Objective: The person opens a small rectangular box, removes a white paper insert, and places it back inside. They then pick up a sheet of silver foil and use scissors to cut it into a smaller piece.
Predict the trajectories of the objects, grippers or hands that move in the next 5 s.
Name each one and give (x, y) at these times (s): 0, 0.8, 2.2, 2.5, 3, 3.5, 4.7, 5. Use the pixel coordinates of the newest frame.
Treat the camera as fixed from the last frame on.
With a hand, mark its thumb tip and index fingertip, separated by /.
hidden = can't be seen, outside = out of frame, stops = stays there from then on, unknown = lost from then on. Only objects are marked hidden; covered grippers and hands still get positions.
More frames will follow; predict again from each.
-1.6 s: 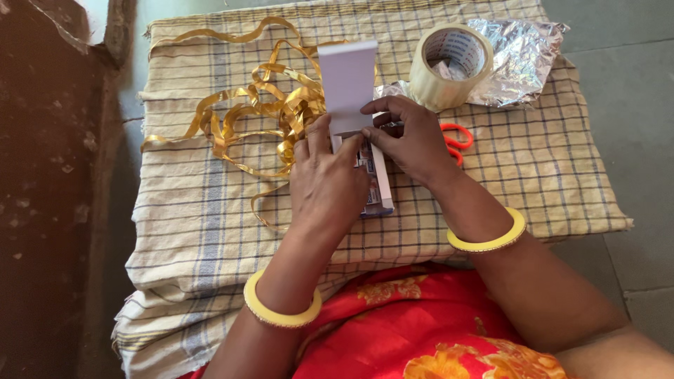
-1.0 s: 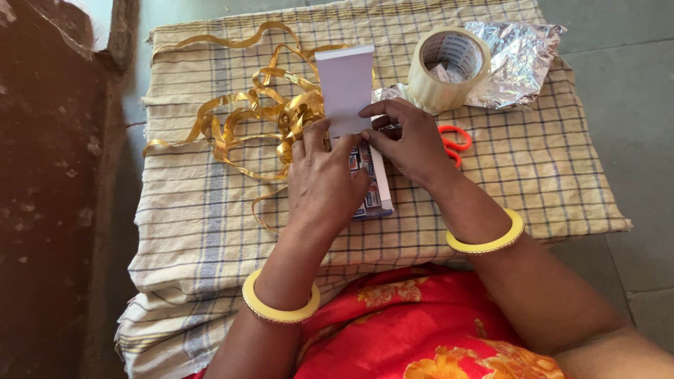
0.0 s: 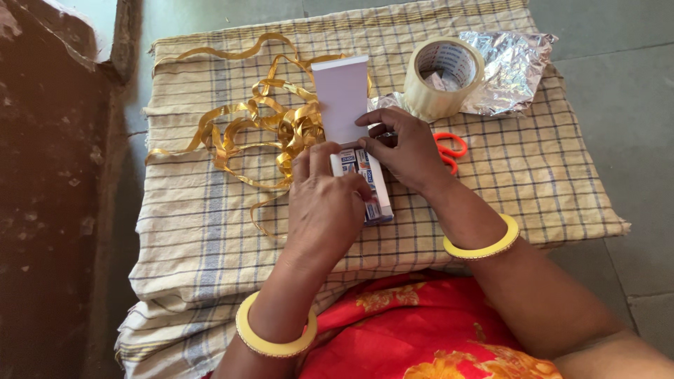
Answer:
left hand: (355, 194)/(368, 194) (357, 188)/(360, 168) (338, 177)/(338, 151) (331, 169)/(343, 155) (339, 172)/(331, 172) (338, 180)/(329, 168) (320, 185)/(336, 169) (350, 214)/(348, 197)
right hand: (361, 143)/(360, 125) (360, 142)/(360, 124) (364, 142)/(360, 125) (364, 142)/(360, 126) (364, 143)/(360, 127) (362, 144)/(370, 133) (388, 181)/(380, 155) (394, 210)/(375, 182)

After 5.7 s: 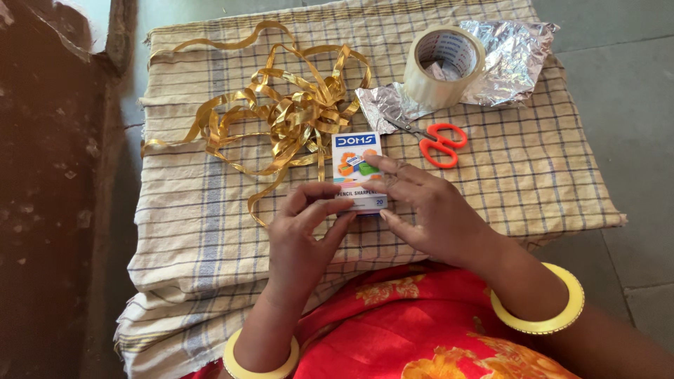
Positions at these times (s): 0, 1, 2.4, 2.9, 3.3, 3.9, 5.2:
DOMS pencil sharpener box: (358, 173) (361, 174) (373, 161) (358, 175) (330, 148) (332, 140) (311, 121)
left hand: (352, 217)/(348, 201) (359, 216)/(354, 208) (361, 190)/(336, 168) (316, 162)/(304, 139) (301, 152)/(284, 134) (293, 139)/(282, 118) (273, 140)/(263, 115)
right hand: (384, 219)/(362, 183) (378, 224)/(363, 191) (392, 179)/(390, 139) (391, 143)/(379, 132) (360, 138)/(358, 122) (362, 137)/(356, 129) (339, 142)/(352, 85)

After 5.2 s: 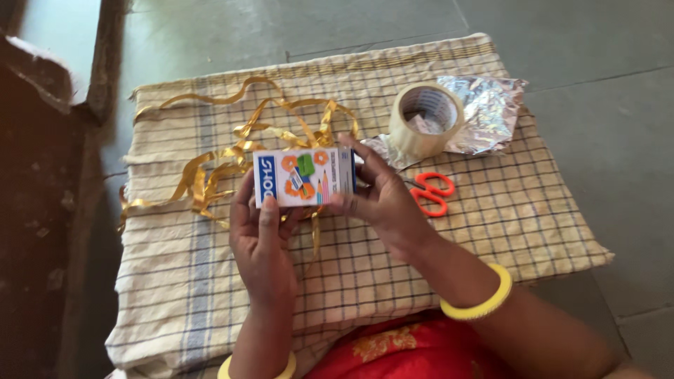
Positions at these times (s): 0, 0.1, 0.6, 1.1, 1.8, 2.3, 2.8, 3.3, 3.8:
DOMS pencil sharpener box: (304, 177) (298, 170) (295, 170) (293, 177) (306, 178) (304, 180) (310, 179) (318, 166) (317, 166)
left hand: (267, 199)/(255, 172) (255, 195)/(247, 171) (270, 191)/(250, 170) (315, 188)/(246, 164) (264, 197)/(258, 171) (311, 189)/(253, 171) (272, 190)/(264, 169) (351, 200)/(295, 160) (366, 207)/(316, 160)
right hand: (334, 199)/(343, 139) (332, 186)/(338, 132) (332, 168)/(327, 135) (327, 181)/(328, 142) (349, 157)/(337, 145) (332, 182)/(335, 145) (345, 167)/(341, 147) (354, 158)/(351, 141) (354, 157)/(352, 140)

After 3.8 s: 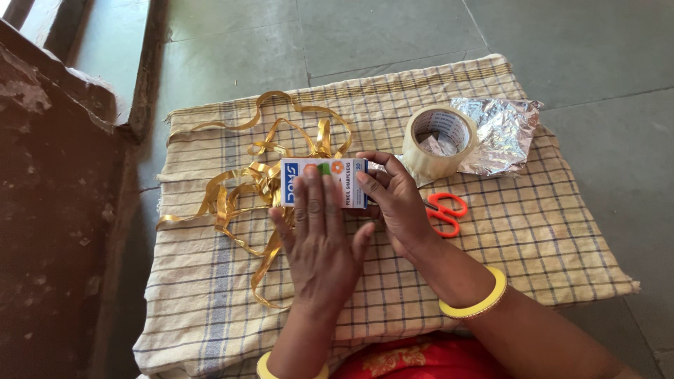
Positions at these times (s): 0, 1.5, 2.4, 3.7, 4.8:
DOMS pencil sharpener box: (325, 182) (342, 182) (333, 191) (336, 178) (339, 191)
left hand: (371, 222)/(324, 177) (315, 210)/(302, 193) (290, 174)/(287, 164) (287, 186)/(286, 161) (345, 211)/(312, 159)
right hand: (361, 174)/(359, 158) (354, 182)/(371, 148) (359, 184)/(363, 158) (355, 184)/(363, 161) (368, 168)/(341, 184)

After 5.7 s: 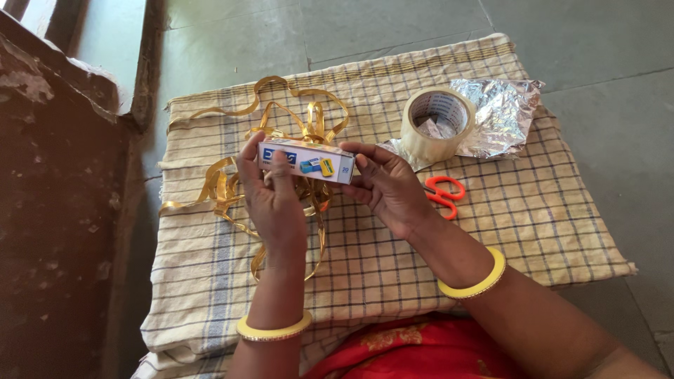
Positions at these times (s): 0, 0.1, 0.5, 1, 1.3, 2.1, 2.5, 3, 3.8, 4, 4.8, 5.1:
DOMS pencil sharpener box: (306, 161) (308, 162) (321, 161) (315, 155) (335, 156) (327, 166) (325, 166) (313, 166) (316, 163) (319, 161) (284, 178) (298, 177)
left hand: (279, 152)/(264, 134) (279, 158)/(265, 138) (349, 179)/(266, 139) (283, 161)/(292, 146) (350, 194)/(311, 163) (302, 148)/(307, 162) (286, 162)/(284, 150) (327, 171)/(267, 149) (249, 172)/(269, 152) (269, 179)/(273, 156) (262, 188)/(252, 177) (287, 172)/(278, 159)
right hand: (362, 158)/(344, 148) (364, 157)/(349, 146) (354, 168)/(356, 143) (350, 172)/(344, 140) (360, 153)/(351, 139) (343, 173)/(345, 145) (333, 186)/(344, 143) (346, 172)/(339, 147) (347, 172)/(341, 143) (349, 170)/(348, 126) (358, 159)/(358, 131) (474, 111)/(475, 95)

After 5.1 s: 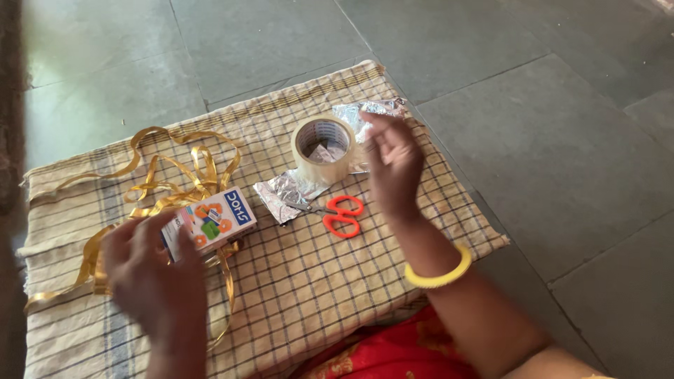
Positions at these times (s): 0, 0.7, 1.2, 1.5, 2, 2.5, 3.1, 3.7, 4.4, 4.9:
DOMS pencil sharpener box: (211, 223) (196, 230) (196, 230) (196, 230) (196, 230) (196, 230) (196, 230) (196, 230) hidden hidden
large silver foil sheet: (365, 132) (367, 137) (378, 124) (358, 116) (282, 197) (257, 227) (264, 242) (227, 206) (210, 218) (193, 223)
roll of clear tape: (323, 148) (316, 148) (277, 140) (270, 142) stops
orange-handled scissors: (330, 213) (330, 213) (330, 213) (330, 213) (330, 213) (330, 213) (330, 213) (330, 213) (334, 210) (345, 210)
left hand: (188, 226)/(173, 214) (321, 177)/(304, 164) (285, 166)/(267, 154) (303, 163)/(275, 155) (259, 206)/(257, 202) (211, 206)/(221, 207) (244, 199)/(239, 200) (270, 230)/(272, 223) (261, 224)/(249, 216) (262, 226)/(242, 218)
right hand: (361, 133)/(359, 118) (381, 144)/(381, 126) (400, 135)/(402, 111) (388, 135)/(395, 108) (311, 166)/(324, 120) (286, 185)/(286, 162) (270, 202)/(259, 174) (272, 176)/(274, 162) (349, 216)/(340, 199) (353, 220)/(352, 198)

